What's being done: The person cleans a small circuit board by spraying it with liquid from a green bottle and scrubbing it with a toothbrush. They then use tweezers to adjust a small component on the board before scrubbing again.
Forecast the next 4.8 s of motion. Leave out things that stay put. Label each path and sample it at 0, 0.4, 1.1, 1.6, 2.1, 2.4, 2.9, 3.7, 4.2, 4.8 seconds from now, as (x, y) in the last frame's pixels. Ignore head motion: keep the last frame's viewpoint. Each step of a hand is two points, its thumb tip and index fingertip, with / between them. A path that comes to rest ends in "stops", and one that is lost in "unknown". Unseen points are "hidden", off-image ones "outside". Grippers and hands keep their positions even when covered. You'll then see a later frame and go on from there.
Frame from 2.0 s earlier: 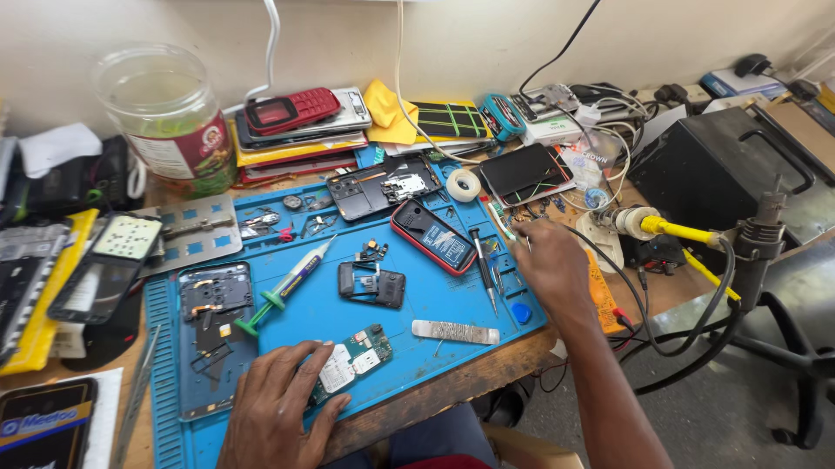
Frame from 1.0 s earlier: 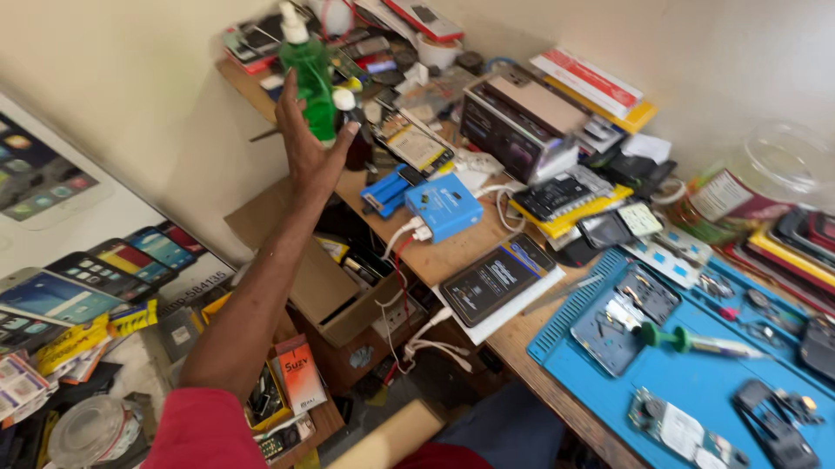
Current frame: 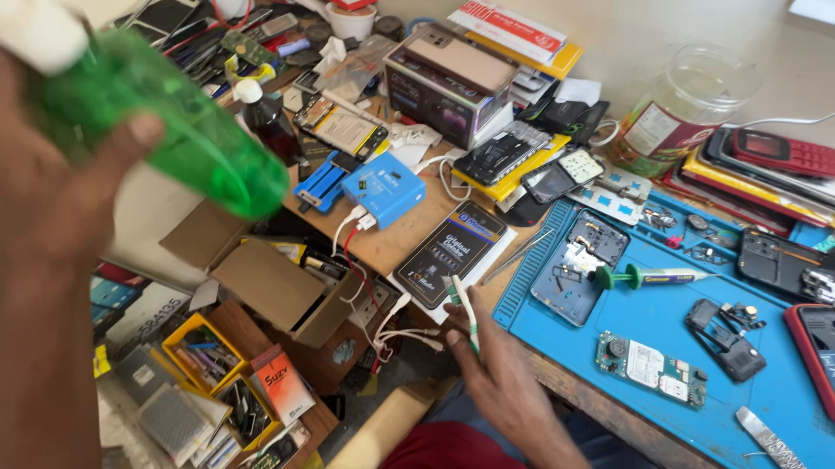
green spray bottle: (150, 115) (253, 206) (471, 231) (465, 241) (459, 246) (460, 244) (441, 211) stops
green and white toothbrush: (470, 326) (451, 279) (603, 274) (528, 237) (521, 270) (525, 272) (624, 370) (745, 454) (724, 448) (724, 420)
small green circuit board: (650, 369) (650, 369) (650, 369) (650, 369) (650, 369) (650, 369) (650, 369) (670, 355) (670, 356) (671, 349)
left hand: (148, 128)/(81, 62) (281, 247)/(161, 125) (492, 254)/(474, 158) (489, 260)/(466, 162) (496, 253)/(464, 173) (501, 254)/(467, 174) (547, 311)/(547, 285) (670, 378)/(679, 367) stops
right hand: (450, 320)/(464, 279) (434, 284)/(433, 259) (585, 248)/(582, 210) (516, 251)/(526, 184) (495, 252)/(496, 190) (499, 251)/(494, 192) (621, 396)/(638, 335) outside/(734, 422) outside/(719, 406) (714, 463)/(718, 407)

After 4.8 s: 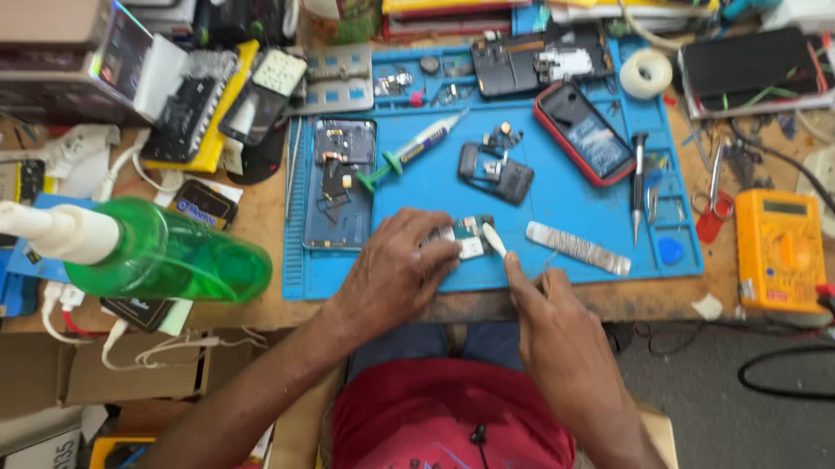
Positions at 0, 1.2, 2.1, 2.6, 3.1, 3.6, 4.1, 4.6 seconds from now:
green and white toothbrush: (518, 275) (531, 272) (518, 287) (516, 280) (553, 262) (535, 271) (551, 266) (552, 270)
small green circuit board: (454, 240) (444, 243) (442, 257) (439, 260) (446, 257) stops
right hand: (524, 317)/(509, 267) (539, 319)/(516, 270) (521, 301)/(494, 251) (530, 295)/(504, 246) (552, 288)/(528, 245) (547, 286)/(522, 244) (551, 288)/(518, 247) (552, 298)/(522, 250)

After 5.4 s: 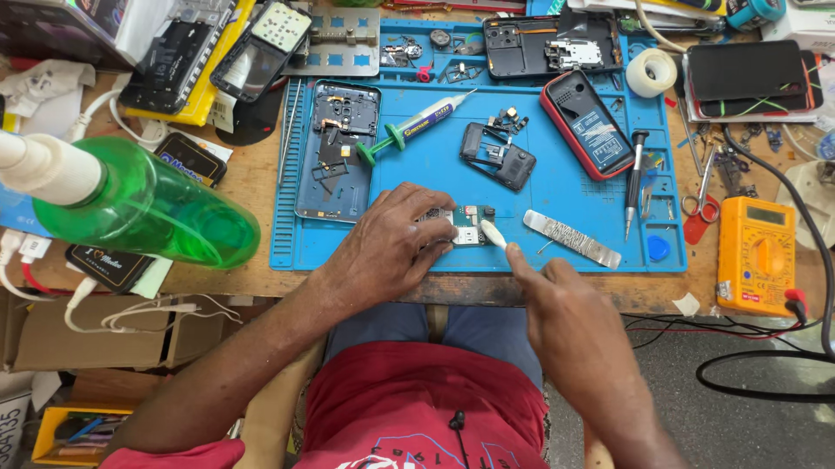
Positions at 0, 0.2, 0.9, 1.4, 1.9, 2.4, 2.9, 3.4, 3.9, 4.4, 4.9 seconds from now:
green and white toothbrush: (527, 267) (513, 278) (497, 290) (493, 290) (515, 308) (518, 277) (519, 277) (526, 244) (535, 253) (601, 252) (706, 176)
small green circuit board: (453, 225) (452, 223) (451, 228) (449, 230) (449, 232) (452, 220) (455, 223) (458, 227) (458, 218) (454, 221) (469, 228)
left hand: (447, 248)/(448, 237) (446, 247)/(447, 236) (446, 244)/(447, 234) (447, 245)/(446, 234) (447, 246)/(446, 234) (447, 244)/(447, 234) (451, 241)/(450, 227) (451, 239)/(452, 227) (451, 240)/(453, 229) (446, 242)/(456, 223) (473, 253)/(487, 200)
right hand: (533, 303)/(514, 257) (511, 308)/(504, 265) (487, 300)/(484, 256) (479, 301)/(479, 256) (503, 313)/(506, 268) (512, 296)/(512, 254) (510, 281)/(502, 230) (513, 253)/(511, 206) (536, 270)/(524, 222) (591, 269)/(601, 223) (719, 200)/(729, 184)

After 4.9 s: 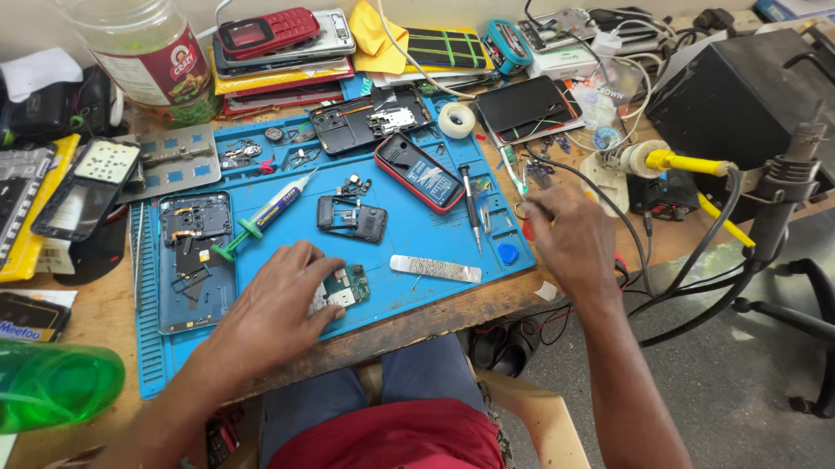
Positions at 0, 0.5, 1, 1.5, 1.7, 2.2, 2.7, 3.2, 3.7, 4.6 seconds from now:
green and white toothbrush: (521, 190) (537, 224) stops
small green circuit board: (331, 290) (329, 294) (317, 295) (324, 302) (324, 307) (327, 299) (328, 299) (324, 314) stops
left hand: (340, 313)/(341, 261) (343, 289)/(343, 261) (335, 276)/(348, 265) (340, 286)/(351, 272) (341, 288)/(352, 276) (337, 288)/(346, 269) (339, 287)/(353, 267) (338, 297)/(353, 271) (343, 299)/(354, 270) (346, 296)/(356, 268)
right hand: (522, 210)/(525, 196) (507, 221)/(507, 205) (558, 193)/(558, 182) (517, 161)/(518, 156) (518, 156)/(517, 154) (510, 157)/(519, 162) (509, 153)/(520, 159) (510, 149)/(511, 153) (512, 163)/(513, 145) (513, 160)/(510, 133)

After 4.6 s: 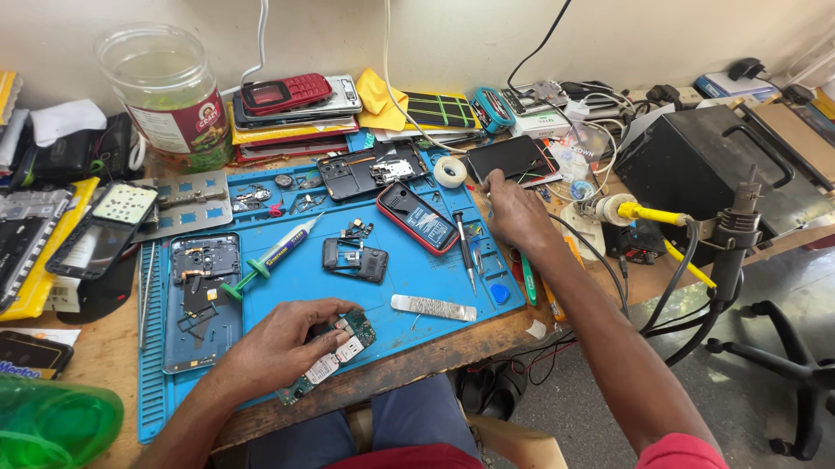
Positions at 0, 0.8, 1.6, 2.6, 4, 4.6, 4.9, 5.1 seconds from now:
small green circuit board: (327, 354) (326, 351) (316, 342) (316, 342) (332, 346) (337, 347) (332, 344) (321, 343)
thin metal tweezers: (483, 186) (491, 200) (489, 189) (506, 202) (444, 309) (440, 319) (445, 322) (467, 314)
left hand: (351, 335)/(358, 309) (350, 332)/(357, 305) (438, 224)/(447, 221) (478, 141)/(461, 153) (351, 336)/(362, 319) (356, 337)/(362, 317) (353, 330)/(361, 315) (335, 329)/(342, 306)
right hand: (496, 210)/(493, 187) (494, 221)/(492, 189) (501, 219)/(499, 190) (504, 194)/(504, 189) (413, 311)/(410, 300) (407, 317)/(406, 307) (414, 319)/(416, 310) (429, 313)/(433, 304)

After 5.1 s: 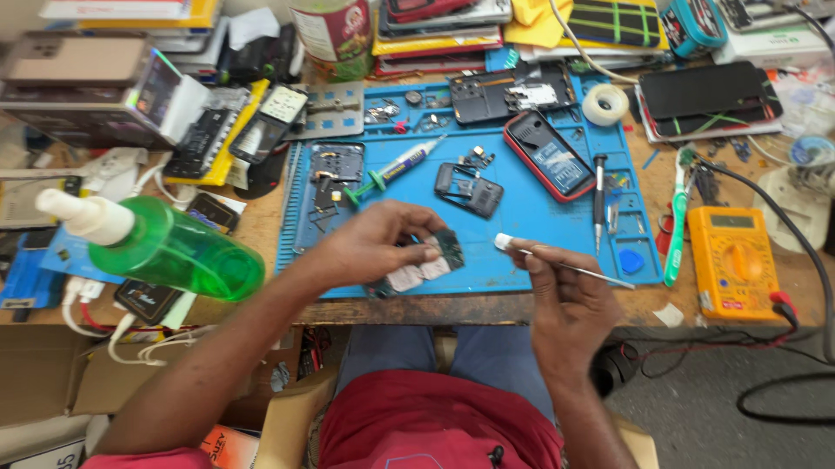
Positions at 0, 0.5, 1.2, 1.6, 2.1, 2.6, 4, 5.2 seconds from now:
thin metal tweezers: (571, 268) (536, 342) (681, 365) (678, 366) (664, 357) (563, 309) (498, 299) (494, 293)
left hand: (434, 258)/(446, 238) (431, 266)/(443, 251) (473, 309)/(494, 278) (474, 317)/(492, 282) (467, 298)/(484, 256) (434, 294)/(447, 253) (446, 267)/(447, 266) (442, 268)/(445, 263)
right hand: (532, 262)/(539, 253) (532, 340)/(527, 320) (671, 362)/(680, 341) (663, 372)/(672, 352) (668, 370)/(668, 351) (546, 304)/(543, 291) (472, 283)/(482, 281) (469, 279)/(479, 279)

